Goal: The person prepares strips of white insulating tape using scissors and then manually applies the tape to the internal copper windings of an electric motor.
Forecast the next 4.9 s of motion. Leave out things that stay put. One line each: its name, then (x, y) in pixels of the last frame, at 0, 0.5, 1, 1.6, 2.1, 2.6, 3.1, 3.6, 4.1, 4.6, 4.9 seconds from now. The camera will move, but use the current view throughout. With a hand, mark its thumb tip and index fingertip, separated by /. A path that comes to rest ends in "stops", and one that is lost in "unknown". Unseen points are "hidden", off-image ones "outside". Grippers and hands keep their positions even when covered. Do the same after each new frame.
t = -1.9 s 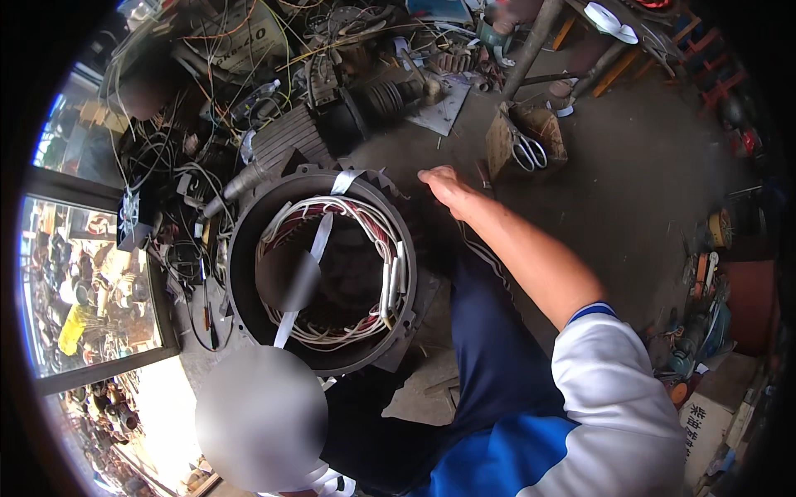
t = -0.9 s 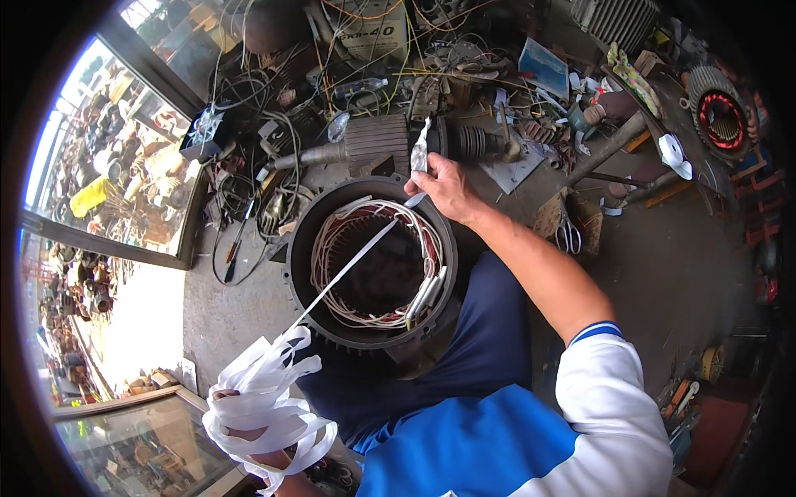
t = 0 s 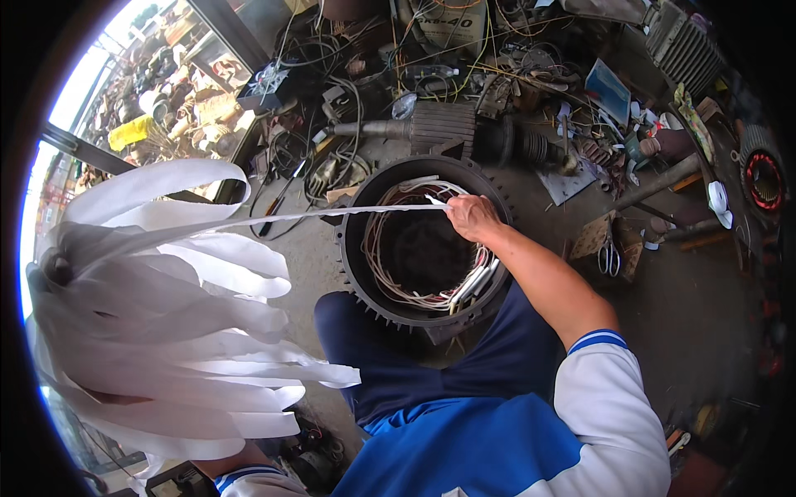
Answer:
long white insulating tape strip: (168, 311) outside (546, 182) (533, 186) (521, 195) (485, 182) (480, 186) stops
left hand: (176, 258)/(181, 243) (531, 9)/(512, 6) (547, 157)/(551, 151) (508, 93)/(504, 91) (372, 189)/(373, 188) (401, 194)/(394, 184) (451, 218)/(447, 221) (455, 195)/(465, 181) (459, 201)/(460, 198) (455, 201)/(445, 199) (453, 200)/(451, 194)
right hand: (446, 209)/(453, 212) (424, 209)/(425, 212) (408, 222)/(408, 227) (425, 220)/(427, 228) (435, 210)/(442, 214) (456, 185)/(460, 204) (461, 199)/(458, 201) (467, 192)/(460, 191) (470, 189)/(463, 183) (460, 196)/(459, 193) (460, 195)/(457, 193)

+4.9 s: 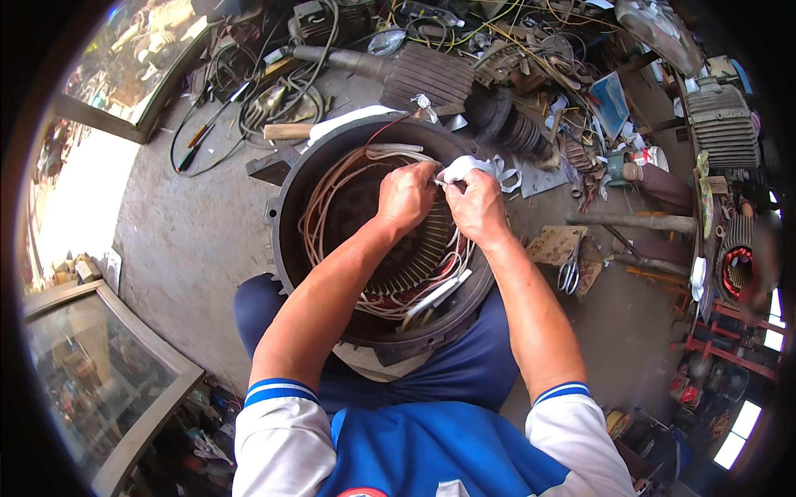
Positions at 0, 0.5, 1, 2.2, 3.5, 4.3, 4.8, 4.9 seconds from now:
long white insulating tape strip: (475, 169) (484, 172) (488, 167) (515, 199) (507, 193) stops
left hand: (434, 181)/(434, 173) (428, 191)/(421, 181) (432, 178)/(423, 178) (449, 174)/(444, 186) (437, 203)/(434, 209) (452, 196)/(443, 201) (457, 199)/(440, 204) (452, 198)/(438, 206)
right hand: (449, 182)/(446, 178) (455, 178)/(455, 174) (460, 179)/(463, 176) (500, 126)/(487, 130) (471, 185)/(485, 160) (478, 182)/(488, 160) (473, 181)/(484, 159) (468, 180)/(479, 157)

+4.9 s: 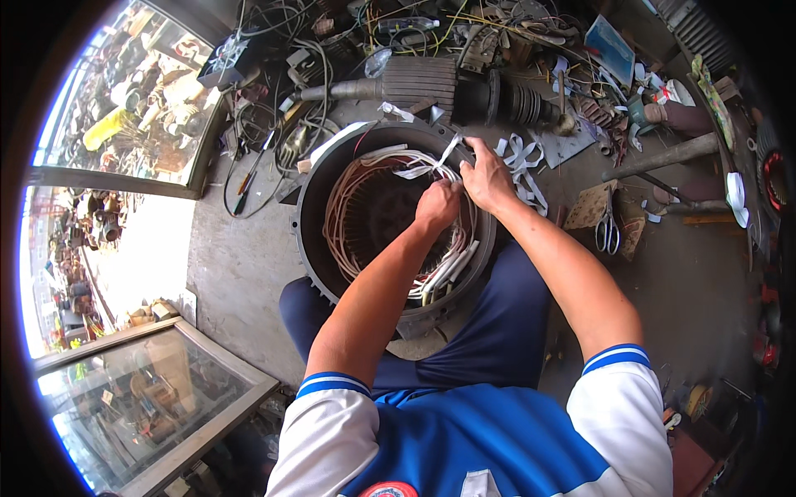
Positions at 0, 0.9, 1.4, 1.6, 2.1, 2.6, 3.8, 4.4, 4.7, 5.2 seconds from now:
long white insulating tape strip: (520, 164) (520, 164) (520, 164) (533, 181) (521, 190) (525, 206) (517, 178) (505, 156) (509, 155) (465, 155)
thin copper threading wire: (363, 137) hidden hidden hidden hidden (479, 346) (443, 228) (448, 198) (462, 183) hidden
left hand: (459, 182)/(452, 193) (380, 134)/(368, 126) (404, 128)/(401, 123) (440, 90)/(437, 91) (566, 320)/(569, 309) (473, 320)/(473, 311) (417, 281)/(407, 268) (413, 280)/(406, 278) (412, 279)/(407, 278) (427, 200)/(418, 192)
right hand: (463, 161)/(470, 138) (458, 168)/(474, 141) (455, 171)/(468, 143) (485, 135)/(513, 109) (562, 308)/(572, 284) (545, 331)/(550, 326) (504, 220)/(506, 222) (482, 193)/(482, 192) (487, 176)/(488, 172) (464, 167)/(465, 168)

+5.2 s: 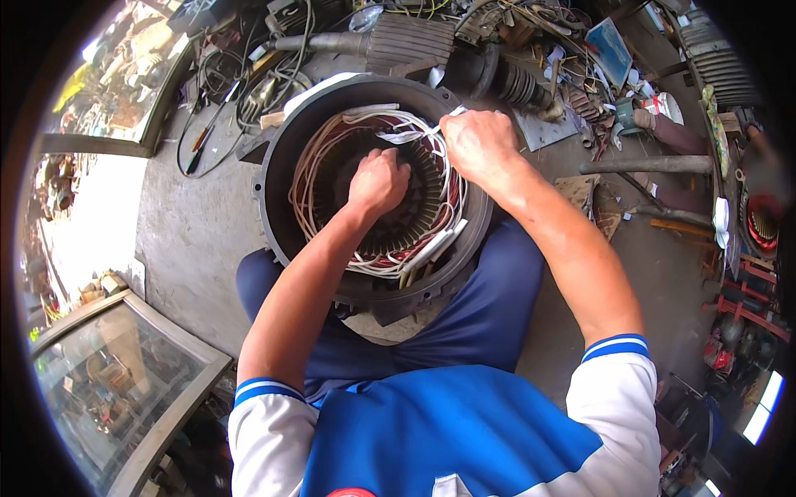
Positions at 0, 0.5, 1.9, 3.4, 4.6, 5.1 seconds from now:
long white insulating tape strip: (445, 124) (453, 134) (409, 168) (251, 281) (219, 315) (203, 342)
left hand: (407, 169)/(395, 159) (375, 176)/(369, 176) (259, 367)/(258, 363) (149, 395)/(143, 377) (163, 373)/(160, 358) (169, 365)/(156, 336)
right hand: (457, 138)/(457, 139) (464, 136)/(467, 117) (396, 184)/(397, 178) (282, 268)/(297, 264) (314, 249)/(321, 247) (251, 319)/(226, 294)

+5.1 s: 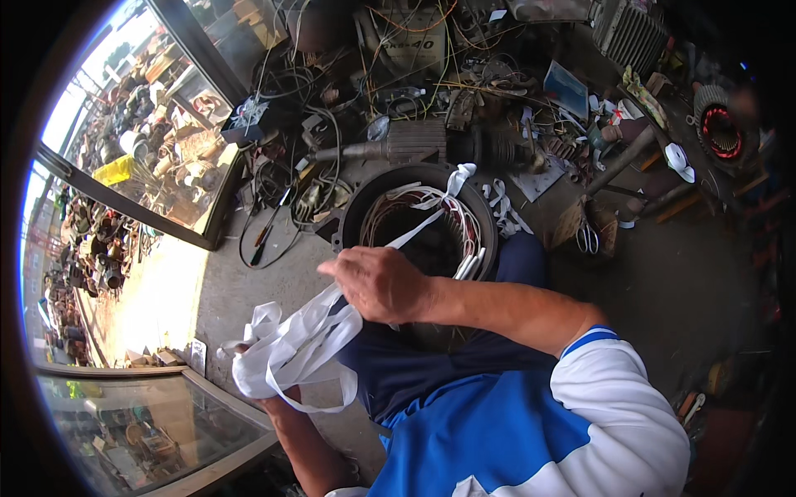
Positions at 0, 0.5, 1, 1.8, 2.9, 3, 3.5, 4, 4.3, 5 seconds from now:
long white insulating tape strip: (292, 348) (265, 385) (225, 418) (269, 365) (214, 424) (200, 437) (303, 349) (257, 389) (327, 329) (326, 323)
left hand: (261, 357)/(251, 339) (269, 365)/(261, 362) (200, 408)/(185, 408) (253, 354)/(237, 350) (180, 415)/(164, 420) (188, 412)/(173, 416) (306, 340)/(297, 325) (260, 373)/(248, 365) (326, 337)/(327, 320) (338, 333)/(326, 316)
right hand: (347, 295)/(333, 274) (339, 315)/(343, 311) (407, 238)/(400, 224) (392, 245)/(384, 225) (423, 236)/(420, 228) (409, 248)/(412, 247) (314, 348)/(297, 333) (340, 300)/(349, 297) (303, 396)/(283, 386) (308, 372)/(311, 367)

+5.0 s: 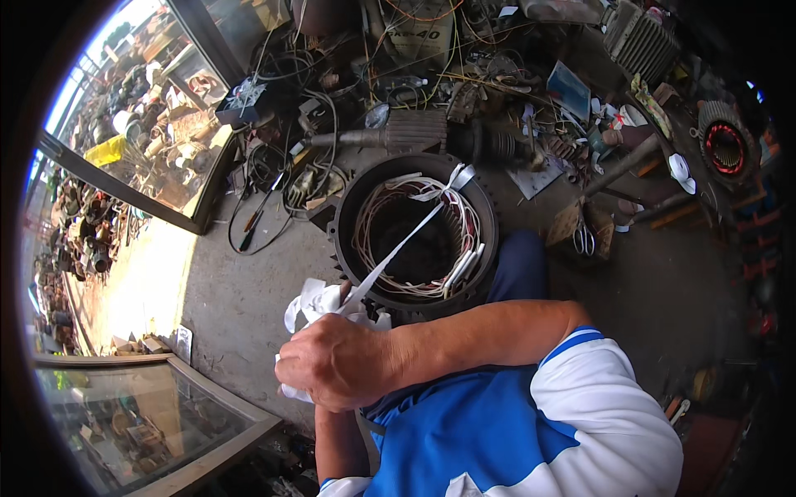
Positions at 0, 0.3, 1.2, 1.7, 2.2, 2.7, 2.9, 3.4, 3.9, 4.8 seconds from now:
long white insulating tape strip: (321, 317) (283, 347) (296, 338) (280, 348) (249, 244) (556, 104) (557, 200) (574, 199) (518, 201) (492, 204)
thin copper threading wire: hidden hidden hidden hidden hidden hidden hidden (558, 227) (518, 297) (502, 210)
left hand: (333, 327)/(320, 308) (265, 340)/(245, 324) (303, 338)/(278, 314) (269, 363)/(233, 337) (248, 189)/(211, 146) (564, 115)/(566, 90) (545, 198)/(547, 180) (557, 217)/(550, 217) (508, 303)/(515, 300) (444, 278)/(438, 281)
right hand: (304, 370)/(307, 365) (366, 259)/(353, 236) (397, 306)/(405, 305) (447, 266)/(456, 264) (582, 142)/(579, 144) (514, 304)/(515, 301) (511, 332)/(512, 327) (567, 242)/(578, 226) (527, 298)/(534, 290) (511, 219)/(517, 218)

